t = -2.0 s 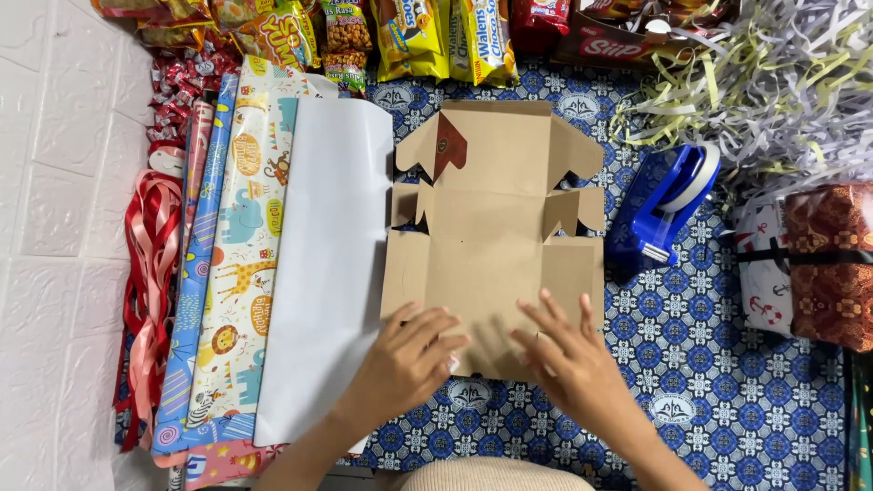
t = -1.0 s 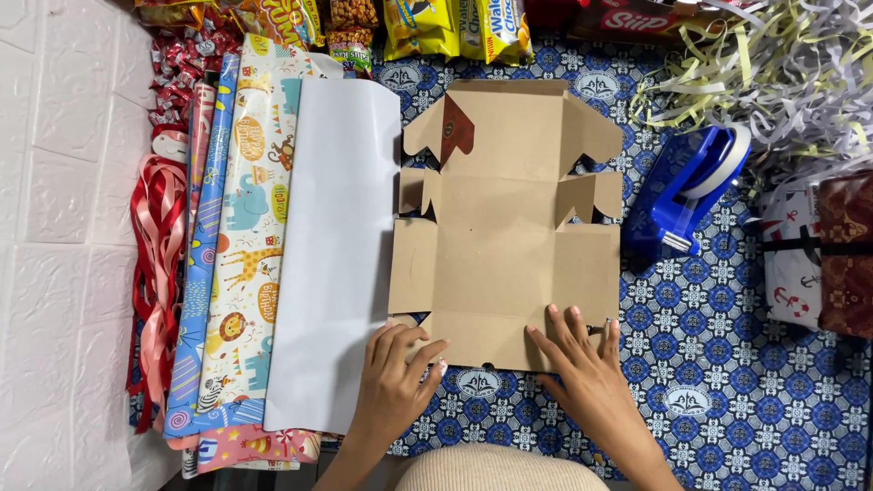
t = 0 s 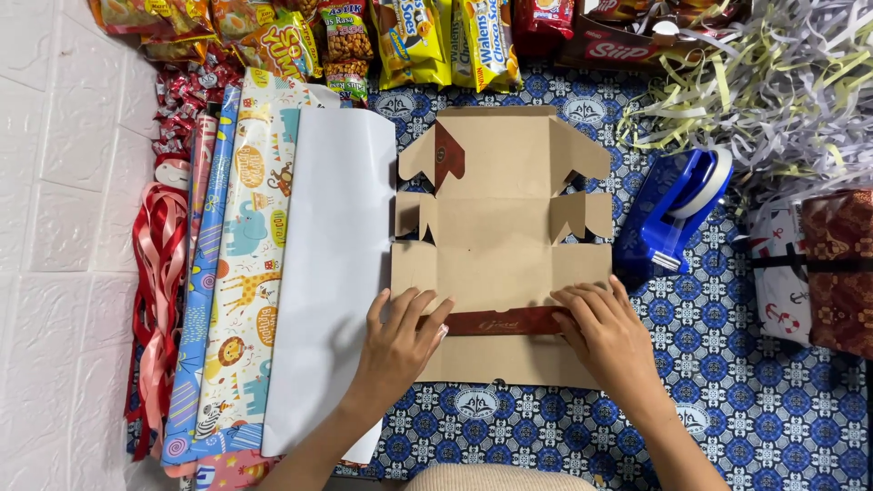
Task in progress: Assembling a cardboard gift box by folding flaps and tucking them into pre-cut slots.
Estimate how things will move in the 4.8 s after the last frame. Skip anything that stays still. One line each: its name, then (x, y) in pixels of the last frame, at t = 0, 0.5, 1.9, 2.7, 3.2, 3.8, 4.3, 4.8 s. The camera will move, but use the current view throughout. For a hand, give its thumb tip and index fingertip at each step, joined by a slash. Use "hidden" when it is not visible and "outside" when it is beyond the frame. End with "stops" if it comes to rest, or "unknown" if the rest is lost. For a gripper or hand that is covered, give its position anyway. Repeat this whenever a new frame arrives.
red and brown cardboard gift box blank: (496, 235) (496, 235) (497, 233) (497, 234) (498, 233) (499, 232) (498, 230) (497, 257)
left hand: (438, 327)/(449, 300) (466, 342)/(477, 300) (458, 216)/(439, 179) (459, 219)/(441, 180) (473, 241)/(471, 206) (476, 349)/(486, 318) (461, 332)/(476, 292) (424, 357)/(471, 326)
right hand: (555, 317)/(557, 293) (546, 307)/(540, 274) (513, 246)/(539, 208) (514, 250)/(540, 209) (538, 268)/(524, 242) (530, 341)/(520, 309) (531, 334)/(525, 296) (542, 364)/(534, 336)

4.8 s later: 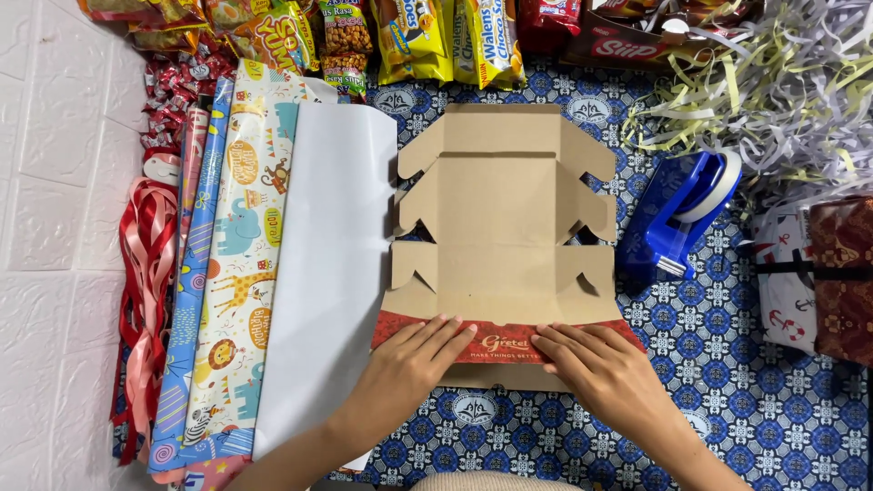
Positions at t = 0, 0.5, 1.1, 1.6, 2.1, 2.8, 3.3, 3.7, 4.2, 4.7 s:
red and brown cardboard gift box blank: (498, 259) (500, 241) stops
left hand: (421, 361)/(471, 330) (463, 283)/(459, 284) (460, 241)/(465, 222) (464, 235)/(468, 207) (487, 262)/(485, 217) (474, 264)/(464, 217) (495, 276)/(492, 223) (469, 273)/(446, 220) (508, 301)/(496, 228) (474, 281)/(449, 224)
right hand: (543, 370)/(535, 341) (576, 295)/(552, 280) (545, 232)/(540, 228) (546, 234)/(532, 220) (520, 239)/(524, 213) (518, 273)/(538, 224) (495, 280)/(503, 228) (529, 279)/(552, 228) (491, 287)/(496, 232) (522, 287)/(547, 231)

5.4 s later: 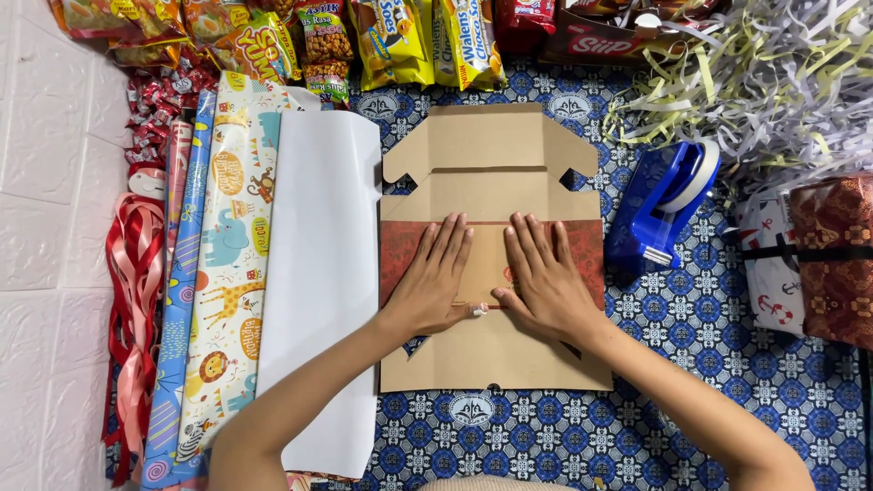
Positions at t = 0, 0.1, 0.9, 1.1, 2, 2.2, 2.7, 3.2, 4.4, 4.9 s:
left hand: (491, 313)/(472, 231) (491, 319)/(474, 231) (465, 283)/(458, 231) (458, 281)/(448, 231) (452, 279)/(435, 229) (482, 292)/(467, 230) (460, 278)/(448, 227) (472, 282)/(452, 223) (490, 283)/(490, 229) (448, 280)/(446, 232)
right hand: (491, 292)/(505, 229) (489, 294)/(495, 231) (501, 293)/(509, 234) (509, 291)/(519, 232) (507, 291)/(521, 234) (500, 288)/(513, 232) (505, 287)/(518, 231) (504, 277)/(521, 224) (484, 287)/(491, 230) (511, 272)/(521, 222)

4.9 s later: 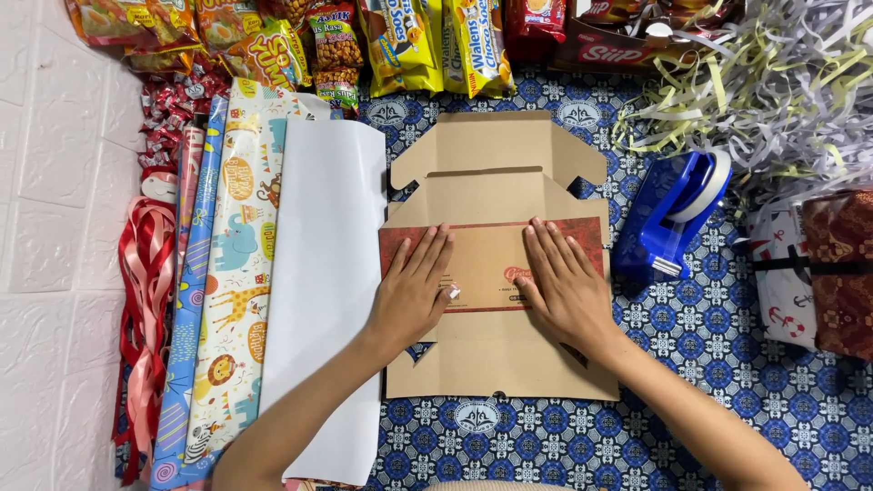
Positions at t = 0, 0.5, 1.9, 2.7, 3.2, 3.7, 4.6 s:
red and brown cardboard gift box blank: (490, 245) (489, 247) (496, 283) stops
left hand: (455, 287)/(453, 239) (476, 235)/(471, 201) (482, 259)/(470, 218) (495, 264)/(487, 222) (487, 259)/(467, 217) (502, 275)/(497, 227) (508, 289)/(490, 223)
right hand: (518, 280)/(529, 230) (510, 272)/(526, 233) (516, 254)/(523, 217) (501, 267)/(492, 222) (534, 257)/(533, 213) (502, 265)/(494, 223) (508, 259)/(502, 220)

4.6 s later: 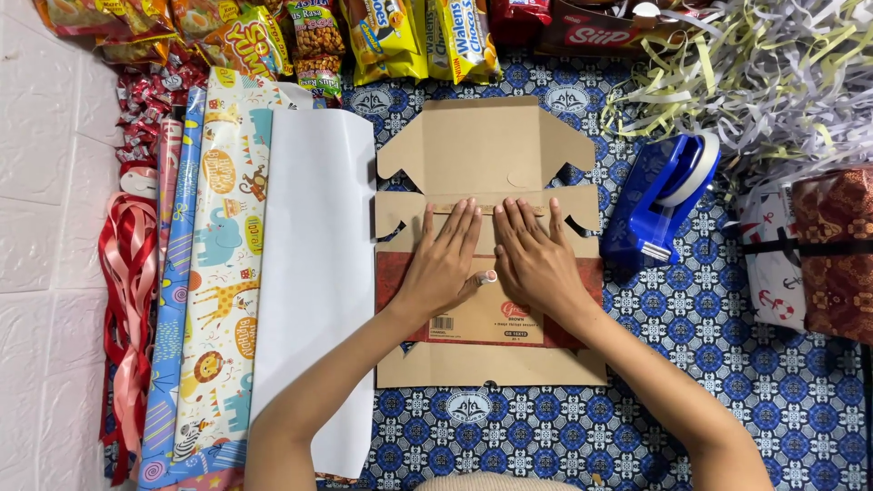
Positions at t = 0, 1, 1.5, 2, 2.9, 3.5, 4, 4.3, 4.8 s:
left hand: (500, 279)/(481, 212) (495, 267)/(469, 205) (492, 259)/(473, 206) (496, 262)/(468, 204) (486, 251)/(459, 203) (489, 254)/(474, 206) (494, 256)/(471, 204) (498, 261)/(486, 211) (476, 243)/(464, 206)

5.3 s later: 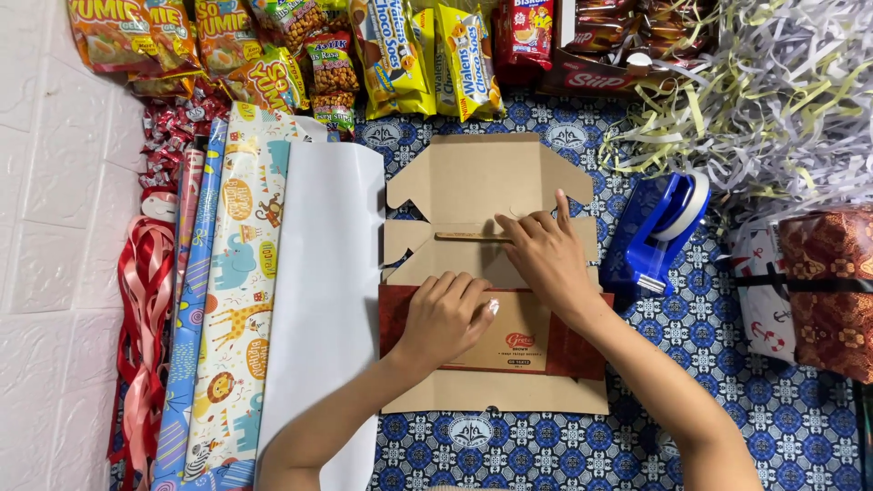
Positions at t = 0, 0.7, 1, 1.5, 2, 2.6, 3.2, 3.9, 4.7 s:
red and brown cardboard gift box blank: (490, 297) (488, 315) (496, 282) (490, 294) stops
left hand: (496, 303)/(486, 288) (464, 426)/(474, 374) (483, 405)/(501, 346) (461, 386)/(498, 318) (484, 373)/(489, 328) (494, 348)/(497, 324) (479, 282)/(478, 240) (468, 277)/(452, 234) (491, 290)/(473, 234)
right hand: (508, 245)/(501, 221) (507, 181)/(491, 181) (522, 130)/(499, 126) (513, 225)/(520, 223) (531, 314)/(498, 274) (498, 329)/(489, 278) (485, 288)/(493, 245) (511, 258)/(521, 227) (482, 265)/(476, 233)

